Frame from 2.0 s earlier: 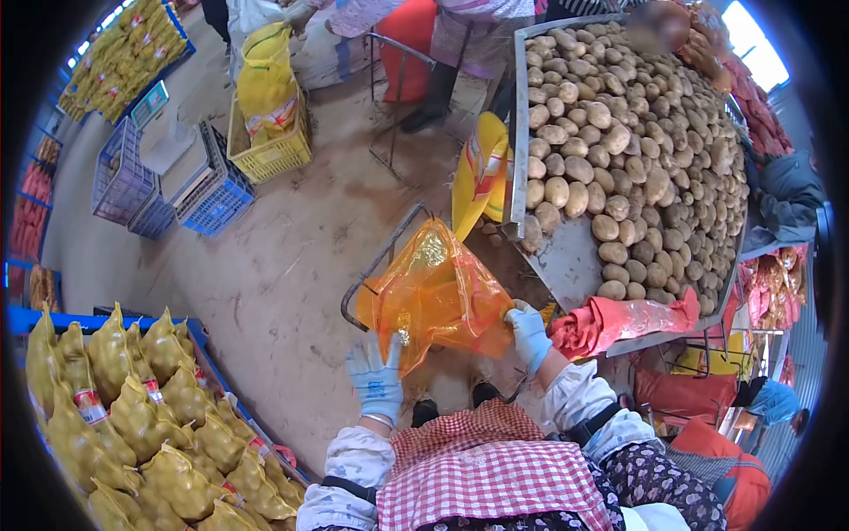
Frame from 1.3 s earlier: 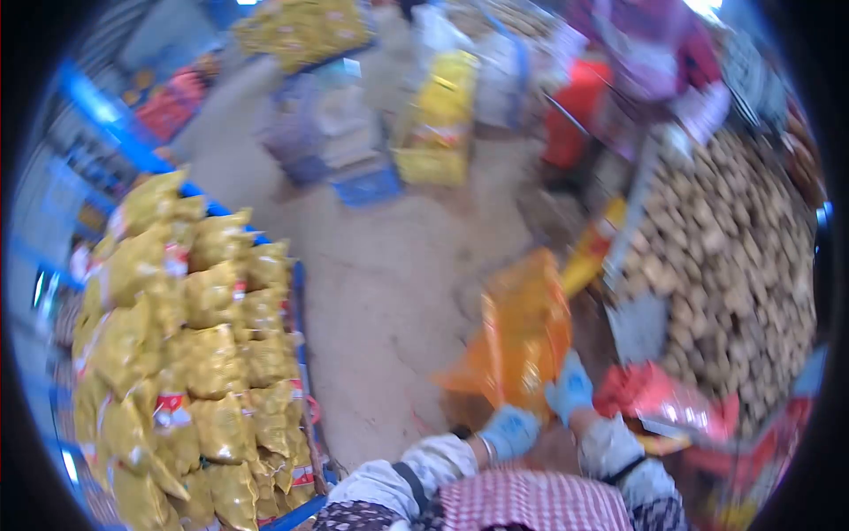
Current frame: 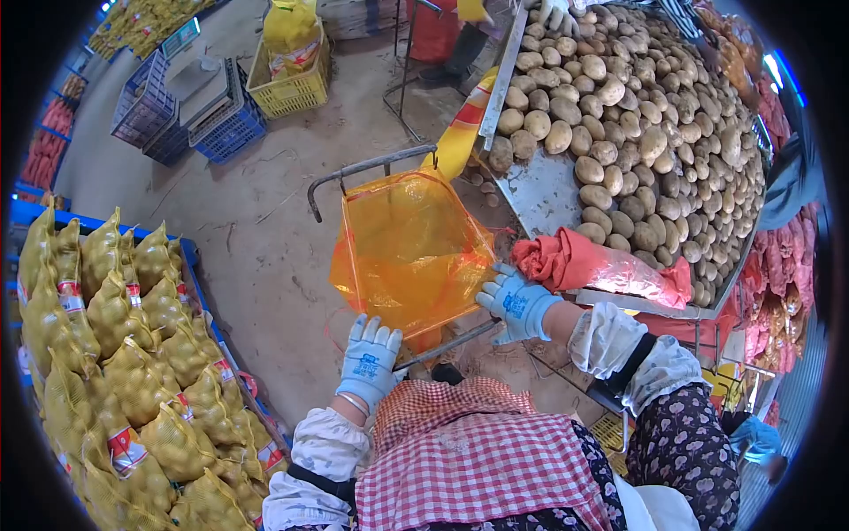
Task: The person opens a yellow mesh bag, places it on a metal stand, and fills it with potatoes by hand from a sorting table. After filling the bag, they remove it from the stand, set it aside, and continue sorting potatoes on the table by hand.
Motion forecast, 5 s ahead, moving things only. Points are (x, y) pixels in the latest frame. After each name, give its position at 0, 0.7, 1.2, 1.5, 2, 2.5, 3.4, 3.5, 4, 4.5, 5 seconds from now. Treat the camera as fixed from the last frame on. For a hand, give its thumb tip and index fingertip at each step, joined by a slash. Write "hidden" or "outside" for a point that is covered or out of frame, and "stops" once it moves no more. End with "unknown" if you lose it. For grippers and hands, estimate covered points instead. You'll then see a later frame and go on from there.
orange plastic bag: (409, 255) (417, 263) (424, 256) (424, 254) (418, 253) (417, 248) (438, 223) (446, 219) (506, 185) stops
metal bag stand: (378, 163) (378, 163) (378, 163) (378, 163) (378, 163) (369, 165) (408, 145) (420, 139) (453, 135) stops
left hand: (403, 368)/(399, 331) (411, 352)/(411, 329) (410, 351)/(417, 326) (409, 347)/(415, 326) (414, 359)/(423, 331) (454, 336)/(463, 310) (489, 324)/(489, 309) (494, 322)/(495, 303) (640, 222)/(645, 181) (634, 225)/(635, 183) (642, 280)/(644, 240)
right hand: (492, 338)/(485, 302) (494, 312)/(480, 301) (501, 311)/(484, 289) (502, 311)/(486, 283) (495, 319)/(485, 287) (623, 267)/(642, 239) (614, 266)/(623, 244) (627, 268)/(636, 246) (703, 259)/(707, 248) (682, 307)/(686, 299) (668, 252)/(665, 247)

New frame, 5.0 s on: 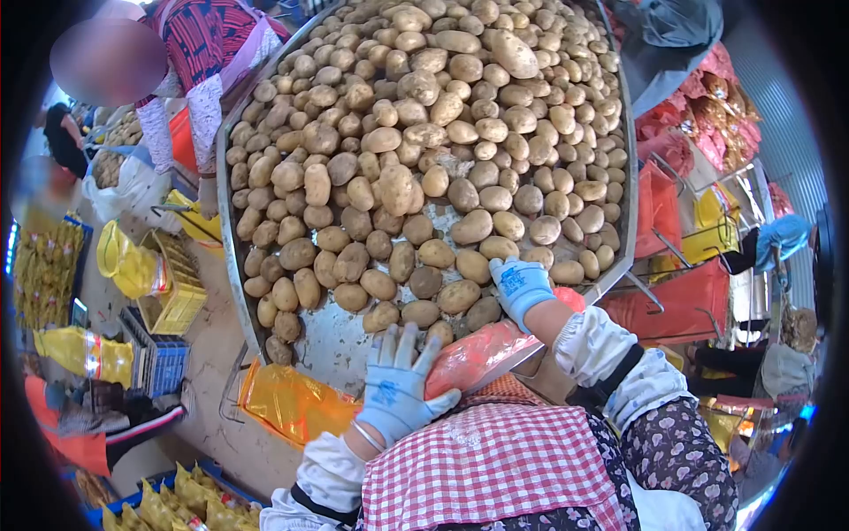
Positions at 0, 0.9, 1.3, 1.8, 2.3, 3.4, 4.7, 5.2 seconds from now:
handful of potatoes: hidden hidden (586, 247) (646, 247) (600, 228) (667, 209) hidden hidden
left hand: (449, 383)/(431, 338) (496, 322)/(496, 300) (514, 298)/(517, 275) (557, 249)/(560, 227) (570, 218)/(561, 200) (527, 171)/(528, 159) (485, 169)/(488, 144) (541, 201)/(535, 173)
right hand: (501, 280)/(498, 271) (599, 248)/(595, 241) (583, 242)/(575, 249) (644, 238)/(637, 226) (596, 248)/(596, 232) (676, 197)/(669, 193) (622, 219)/(606, 210) (612, 218)/(589, 217)

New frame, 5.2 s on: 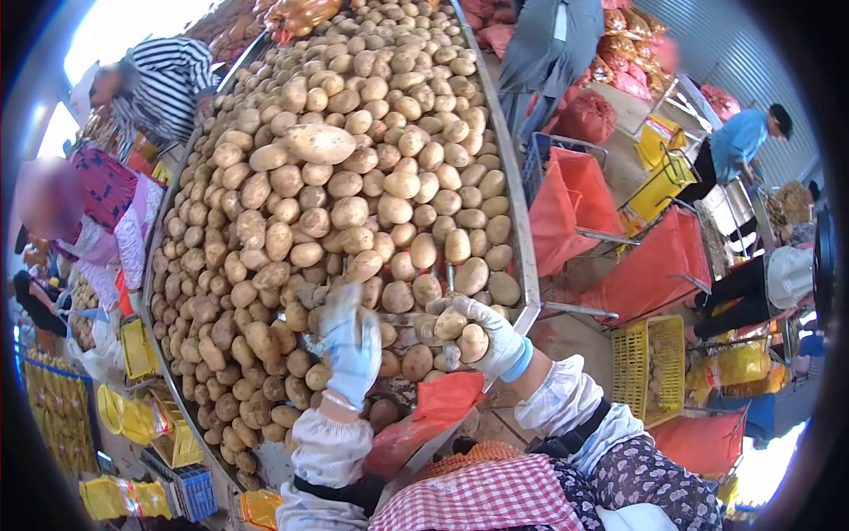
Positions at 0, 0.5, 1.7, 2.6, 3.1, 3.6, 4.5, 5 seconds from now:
yellow mesh bag: hidden hidden hidden hidden hidden hidden (467, 425) (542, 439)
handful of potatoes: (460, 332) (518, 339) (568, 359) hidden hidden hidden hidden hidden
left hand: (373, 317)/(359, 287) (347, 322)/(337, 293) (428, 334)/(424, 293) (336, 366)/(319, 340) (423, 494)/(431, 485) (423, 449)/(419, 442) (435, 435)/(423, 426) (464, 480)/(439, 453)
right hand: (465, 296)/(434, 309) (520, 315)/(499, 333) (575, 334)/(549, 334) (534, 404)/(528, 399) (432, 444)/(444, 417) (435, 437)/(446, 420) (483, 427)/(478, 419) (620, 437)/(619, 433)

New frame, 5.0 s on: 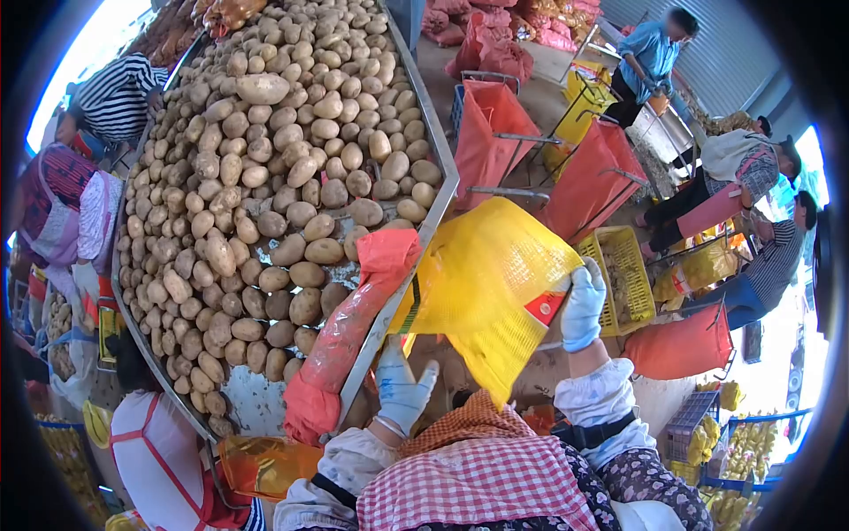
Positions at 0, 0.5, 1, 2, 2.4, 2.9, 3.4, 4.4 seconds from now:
yellow mesh bag: (494, 285) (564, 269) (633, 243) (530, 264) (547, 258) (539, 250) (537, 242) (508, 230)
left hand: (431, 363)/(398, 337) (467, 277)/(452, 238) (576, 285)/(576, 282) (528, 293)/(528, 288) (522, 294)/(518, 283) (535, 256)/(533, 259) (524, 255)/(521, 254) (457, 214)/(458, 210)
right hand: (574, 266)/(570, 262) (658, 235)/(654, 234) (678, 170)/(677, 164) (532, 260)/(521, 268) (541, 267)/(534, 271) (538, 229)/(534, 233) (543, 250)/(529, 228) (534, 211)/(532, 220)

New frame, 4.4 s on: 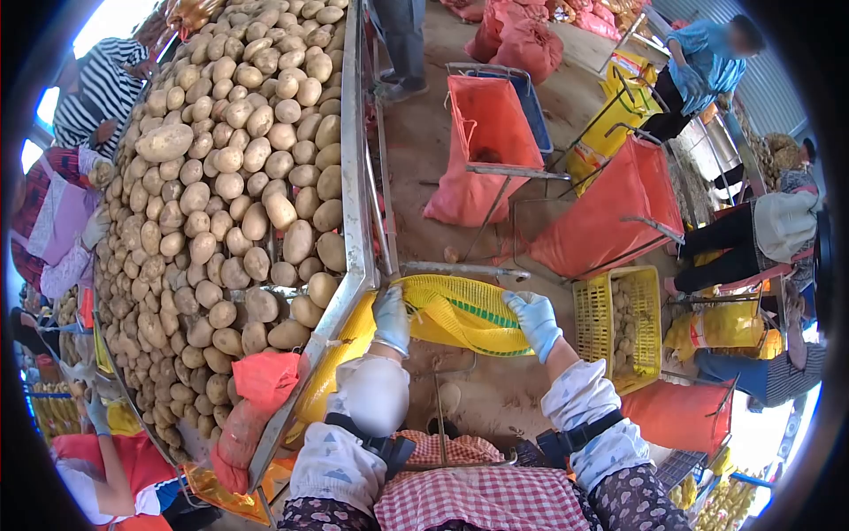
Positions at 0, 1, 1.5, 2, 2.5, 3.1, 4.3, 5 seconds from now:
yellow mesh bag: (462, 313) (462, 320) (457, 347) (455, 368) (441, 378) (446, 385) (437, 385) (435, 384)
left hand: (397, 285)/(404, 275) (400, 297)/(408, 294) (396, 354)/(411, 328) (438, 482)/(455, 435) (422, 457)/(413, 417) (392, 437)/(404, 413) (398, 427)/(405, 395) (339, 486)/(336, 470)
right hand: (502, 293)/(500, 300) (505, 296)/(512, 305) (524, 361)/(514, 331) (481, 418)/(477, 394) (471, 458)/(458, 416) (484, 442)/(484, 421) (475, 434)/(474, 412) (467, 461)/(481, 440)

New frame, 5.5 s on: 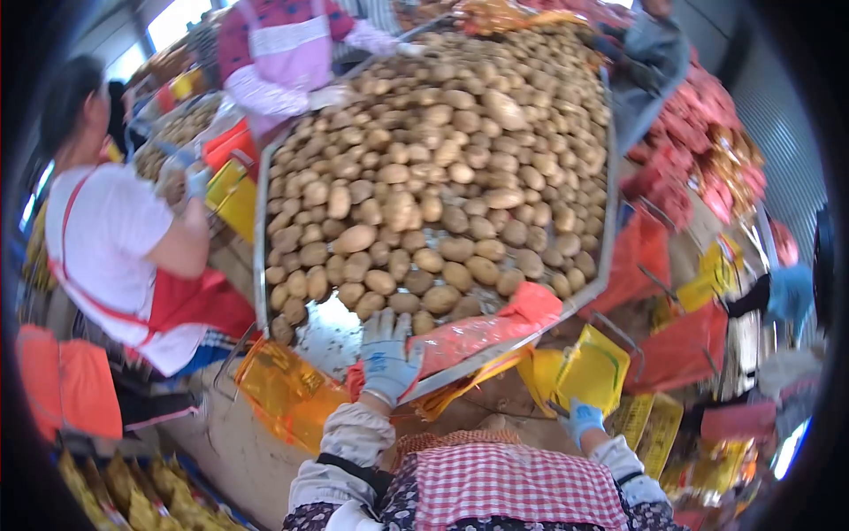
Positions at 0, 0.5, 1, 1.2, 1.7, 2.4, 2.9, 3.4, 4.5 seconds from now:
yellow mesh bag: (586, 372) (562, 371) stops
left hand: (416, 344)/(399, 315) (374, 369)/(361, 347) (326, 288)/(306, 264) (344, 314)/(329, 291) (351, 299)/(342, 277) (302, 224)/(291, 213) (342, 292)/(325, 266) (353, 316)/(330, 281) (383, 336)/(372, 302)
right hand: (560, 417)/(571, 408) (480, 334)/(476, 302) (475, 344)/(466, 312) (467, 320)/(465, 287) (409, 299)/(405, 260) (407, 271)/(412, 248) (414, 250)/(412, 238) (362, 245)/(361, 227) (472, 258)/(469, 259)

